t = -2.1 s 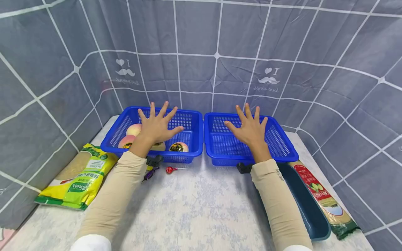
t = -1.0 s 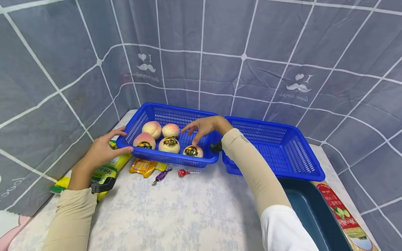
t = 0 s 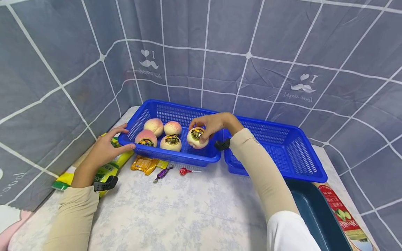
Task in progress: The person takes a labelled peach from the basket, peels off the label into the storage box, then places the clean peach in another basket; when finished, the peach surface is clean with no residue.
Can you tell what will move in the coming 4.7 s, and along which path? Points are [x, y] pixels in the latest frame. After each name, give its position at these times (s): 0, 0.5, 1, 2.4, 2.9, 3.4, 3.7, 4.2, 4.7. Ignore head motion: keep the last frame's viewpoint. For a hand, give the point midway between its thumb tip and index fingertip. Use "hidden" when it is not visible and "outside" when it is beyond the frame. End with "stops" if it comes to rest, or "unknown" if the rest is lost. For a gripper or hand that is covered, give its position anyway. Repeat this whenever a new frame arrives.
cream and pink peach: [198, 137] [229, 162] [234, 202] [233, 200] [233, 200] [233, 200] [232, 200] [231, 197] [231, 196]
black and gold oval label: [197, 134] [231, 161] [235, 203] [237, 197] [236, 198] [236, 199] [237, 202] [239, 204] [292, 200]
left hand: [129, 139] [130, 138] [129, 138] [224, 197] [232, 201] [231, 202] [231, 203] [230, 200] [230, 198]
right hand: [193, 138] [225, 164] [230, 206] [237, 198] [236, 192] [238, 194] [241, 200] [245, 200] [293, 195]

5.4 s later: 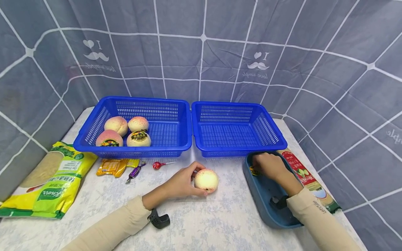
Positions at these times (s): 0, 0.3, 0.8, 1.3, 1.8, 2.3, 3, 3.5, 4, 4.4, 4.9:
cream and pink peach: [206, 181] [206, 181] [206, 182] [212, 158] [221, 111] [217, 129] [213, 144] stops
left hand: [205, 183] [205, 183] [205, 183] [210, 159] [218, 112] [214, 130] [210, 145] [201, 125] [102, 132] [89, 145] [86, 146]
right hand: [254, 167] [255, 167] [251, 174] [276, 139] [278, 139] [278, 140] [278, 141] [278, 141] [254, 116] [178, 107] [136, 133]

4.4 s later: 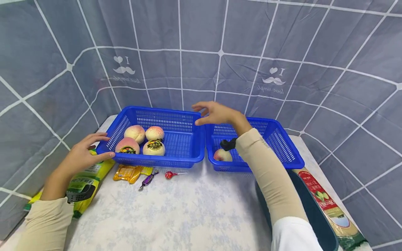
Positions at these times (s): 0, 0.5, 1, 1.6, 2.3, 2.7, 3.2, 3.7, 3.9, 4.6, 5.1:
cream and pink peach: [154, 149] [154, 149] [153, 148] [156, 145] [213, 160] [223, 192] stops
black and gold oval label: [155, 145] [155, 145] [153, 144] [155, 140] [218, 158] [226, 190] [229, 186] [229, 192] [229, 189] [256, 183] [284, 189]
left hand: [109, 148] [107, 149] [107, 148] [107, 149] [108, 147] [107, 147] [150, 159] [221, 191] stops
right hand: [192, 116] [151, 139] [150, 149] [152, 145] [209, 161] [219, 192] [224, 187] [229, 185] [227, 186] [258, 181] [284, 184]

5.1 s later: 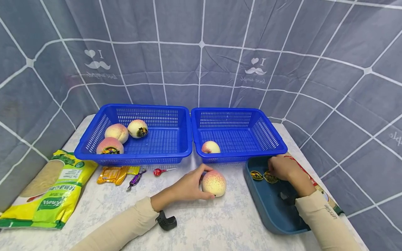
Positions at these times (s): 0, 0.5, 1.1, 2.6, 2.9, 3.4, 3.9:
cream and pink peach: [214, 184] [213, 183] [213, 184] [213, 129] [213, 135] [209, 134] [209, 134]
left hand: [212, 185] [212, 185] [212, 185] [210, 128] [208, 132] [185, 128] [93, 144]
right hand: [270, 173] [271, 169] [263, 172] [277, 144] [277, 144] [277, 144] [233, 112]

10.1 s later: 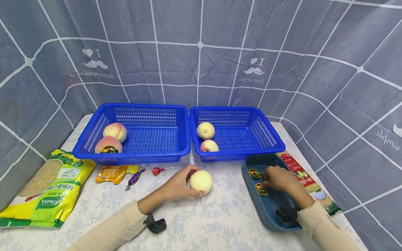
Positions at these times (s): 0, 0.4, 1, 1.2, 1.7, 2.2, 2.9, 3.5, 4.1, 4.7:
cream and pink peach: [201, 182] [201, 182] [218, 127] [229, 111] [234, 129] [230, 145] [226, 148] stops
left hand: [199, 184] [199, 184] [216, 129] [227, 112] [232, 129] [226, 144] [159, 128] [78, 151] stops
right hand: [260, 187] [260, 165] [273, 142] [274, 143] [276, 143] [276, 142] [275, 142] [218, 120] [122, 125] [101, 146]

